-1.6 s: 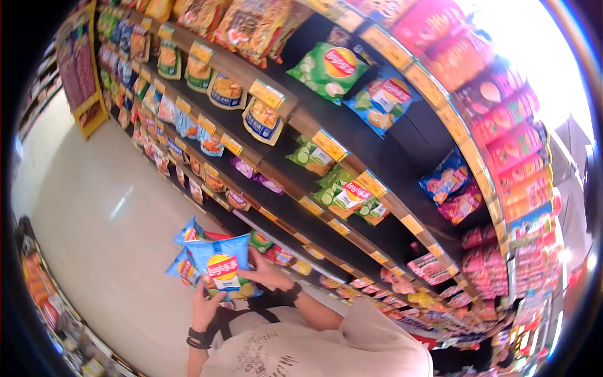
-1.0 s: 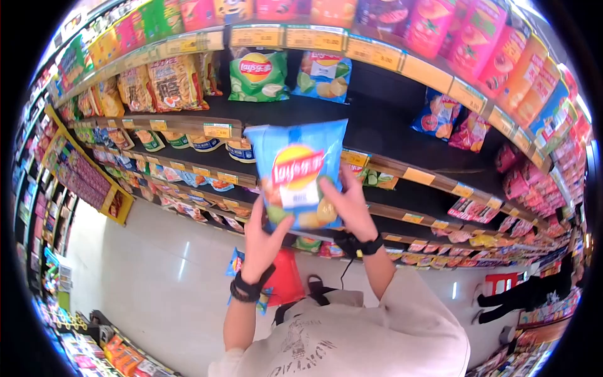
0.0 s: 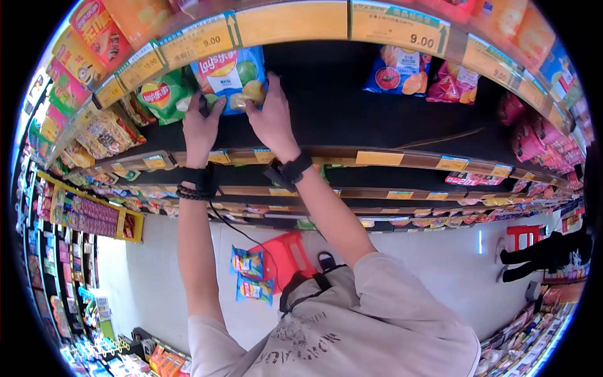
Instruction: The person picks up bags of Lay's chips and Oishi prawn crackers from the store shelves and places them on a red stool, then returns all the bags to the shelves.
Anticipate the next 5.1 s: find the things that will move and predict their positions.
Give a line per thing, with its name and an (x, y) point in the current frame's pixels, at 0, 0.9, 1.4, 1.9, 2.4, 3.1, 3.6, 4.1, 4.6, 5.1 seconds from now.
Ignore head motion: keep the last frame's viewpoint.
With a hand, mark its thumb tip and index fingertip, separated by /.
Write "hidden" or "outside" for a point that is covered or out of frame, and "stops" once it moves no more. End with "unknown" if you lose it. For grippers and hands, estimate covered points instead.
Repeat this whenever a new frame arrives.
blue Lay's chip bag: (254, 289) (254, 289) (251, 290) (254, 293) (221, 302) (277, 222) (334, 100) (323, 59) (319, 53) (318, 54)
left hand: (224, 99)/(205, 92) (256, 303)/(254, 301) (257, 296)/(252, 301) (253, 299)/(254, 300) (218, 313)/(216, 309) (276, 268)/(245, 243) (317, 140)/(300, 112) (301, 66)/(282, 59) (306, 63)/(280, 49) (276, 280)/(276, 263)
right hand: (251, 102)/(269, 74) (267, 274)/(268, 273) (254, 287)/(254, 277) (253, 294)/(252, 282) (222, 300)/(219, 283) (296, 222)/(299, 194) (363, 122)/(381, 81) (334, 54)/(349, 25) (326, 46)/(341, 24) (318, 186)/(299, 161)

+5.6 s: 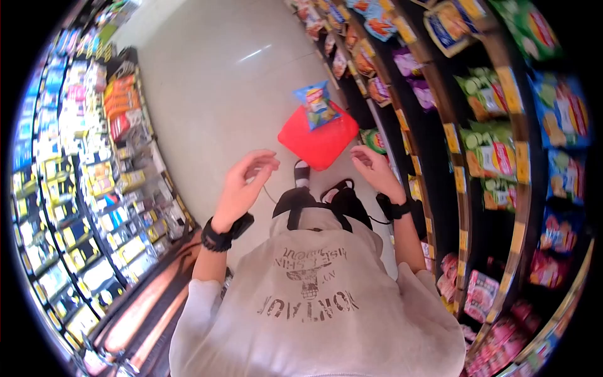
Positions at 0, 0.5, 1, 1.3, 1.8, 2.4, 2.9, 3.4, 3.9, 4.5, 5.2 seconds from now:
blue Lay's chip bag: (318, 105) (318, 105) (319, 108) (327, 118) (327, 117) (439, 162) (561, 226) (566, 183) stops
left hand: (270, 168)/(274, 155) (308, 134)/(303, 131) (315, 115)/(308, 119) (323, 130)/(317, 131) (317, 139)/(316, 129) (402, 178)/(411, 153) (546, 219)/(561, 191) (553, 181)/(559, 157) (542, 218)/(554, 205) (313, 217)/(317, 202) (278, 220)/(281, 213)
right hand: (354, 161)/(352, 153) (336, 115)/(339, 110) (322, 109)/(331, 106) (333, 120)/(331, 112) (334, 130)/(340, 108) (438, 198)/(459, 173) (560, 246)/(565, 238) (559, 203)/(569, 212) (536, 253)/(541, 250) (369, 245)/(371, 243) (328, 229)/(327, 220)

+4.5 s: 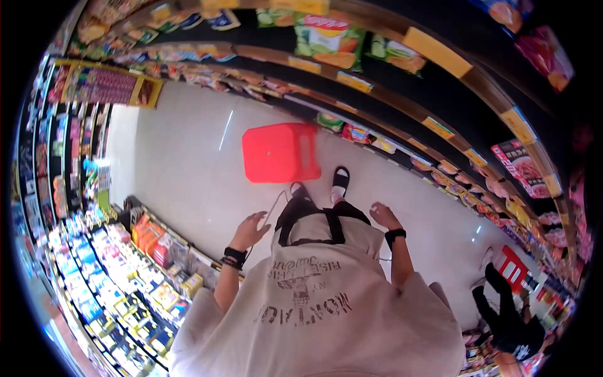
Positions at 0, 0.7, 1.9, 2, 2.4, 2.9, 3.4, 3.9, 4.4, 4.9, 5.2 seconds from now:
left hand: (269, 228)/(267, 214) (269, 246)/(274, 238) (252, 249)/(253, 245) (242, 238)/(242, 236) (222, 210)/(221, 209) (202, 197)/(208, 194) (219, 180)/(223, 178) (226, 194)/(230, 195) (226, 212)/(231, 204) (223, 228)/(226, 216) (237, 221)/(243, 212)
right hand: (369, 212)/(372, 207) (312, 225)/(311, 218) (292, 195)/(297, 195) (292, 191)/(297, 191) (290, 190)/(294, 190) (259, 229)/(263, 230) (266, 241)/(268, 240) (267, 249)/(269, 246) (257, 246)/(262, 242) (245, 247)/(255, 243) (248, 245)/(259, 242)

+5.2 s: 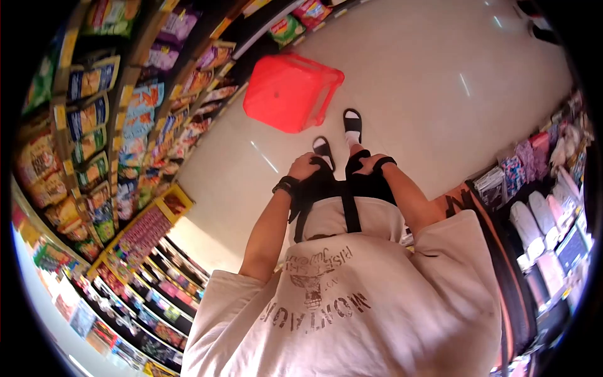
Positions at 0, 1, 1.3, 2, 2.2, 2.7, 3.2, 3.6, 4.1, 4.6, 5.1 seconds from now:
left hand: (318, 167)/(315, 155) (283, 175)/(279, 168) (290, 161)/(288, 156) (276, 79)/(278, 71) (296, 108)/(297, 104) (308, 108)/(309, 106) (303, 127)/(299, 124) (312, 128)/(310, 129) (311, 130)/(310, 130) (306, 119)/(305, 119) (308, 124)/(308, 122)
right hand: (353, 175)/(361, 163) (383, 180)/(385, 173) (380, 159)/(380, 159) (378, 127)/(381, 127) (389, 110)/(392, 117) (410, 88)/(409, 91) (378, 60)/(379, 63) (368, 45)/(370, 47) (357, 42)/(359, 46) (360, 41)/(357, 40) (348, 35)/(345, 35)

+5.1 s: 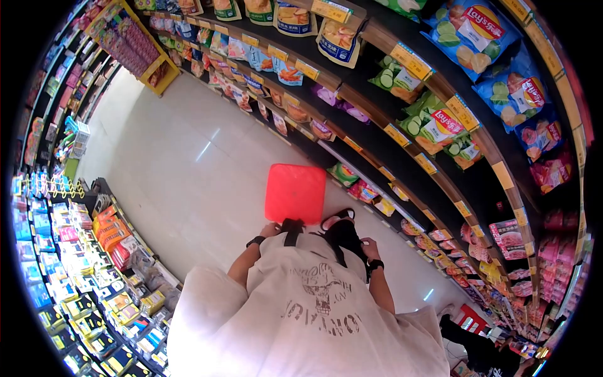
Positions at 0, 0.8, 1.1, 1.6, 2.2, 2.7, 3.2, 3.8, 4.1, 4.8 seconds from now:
left hand: (281, 231)/(280, 229) (286, 235)/(284, 233) (302, 211)/(302, 209) (312, 202)/(313, 200) (261, 263)/(261, 261) (307, 217)/(314, 209) unknown
right hand: (359, 244)/(358, 241) (364, 212)/(362, 211) (371, 198)/(370, 194) (361, 195)/(360, 192) (343, 225)/(343, 223) (336, 248)/(336, 245) (329, 238)/(329, 235) (310, 232)/(310, 228) (310, 227)/(310, 225) (297, 201)/(297, 199)

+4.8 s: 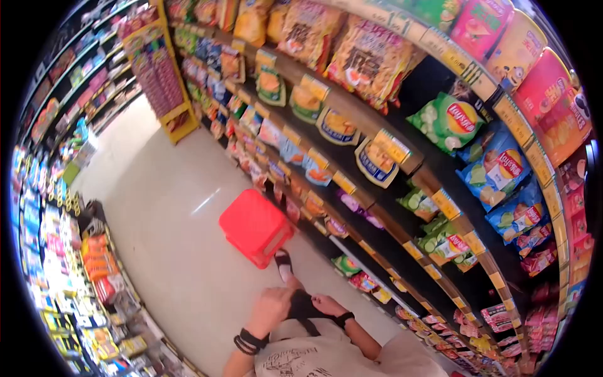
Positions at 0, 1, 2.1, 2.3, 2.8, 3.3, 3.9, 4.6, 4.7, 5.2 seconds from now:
yellow Oishi prawn cracker bag: (370, 61) (369, 65) (275, 152) (264, 155) (234, 185) (235, 209) (226, 216) stops
left hand: (286, 301)/(292, 292) (341, 81)/(330, 61) (261, 194)/(250, 176) (255, 194)/(243, 180) (233, 213)/(231, 210) (227, 226)/(230, 226) (226, 235)/(226, 234) (176, 226)/(177, 228) (166, 221)/(168, 222) (203, 206)/(203, 203)
right hand: (313, 298)/(313, 295) (380, 88)/(401, 77) (304, 179)/(311, 157) (292, 175)/(294, 152) (261, 195)/(259, 190) (253, 212)/(252, 210) (240, 209)/(239, 205) (230, 205)/(231, 204) (225, 202)/(227, 203) (236, 168)/(235, 168)

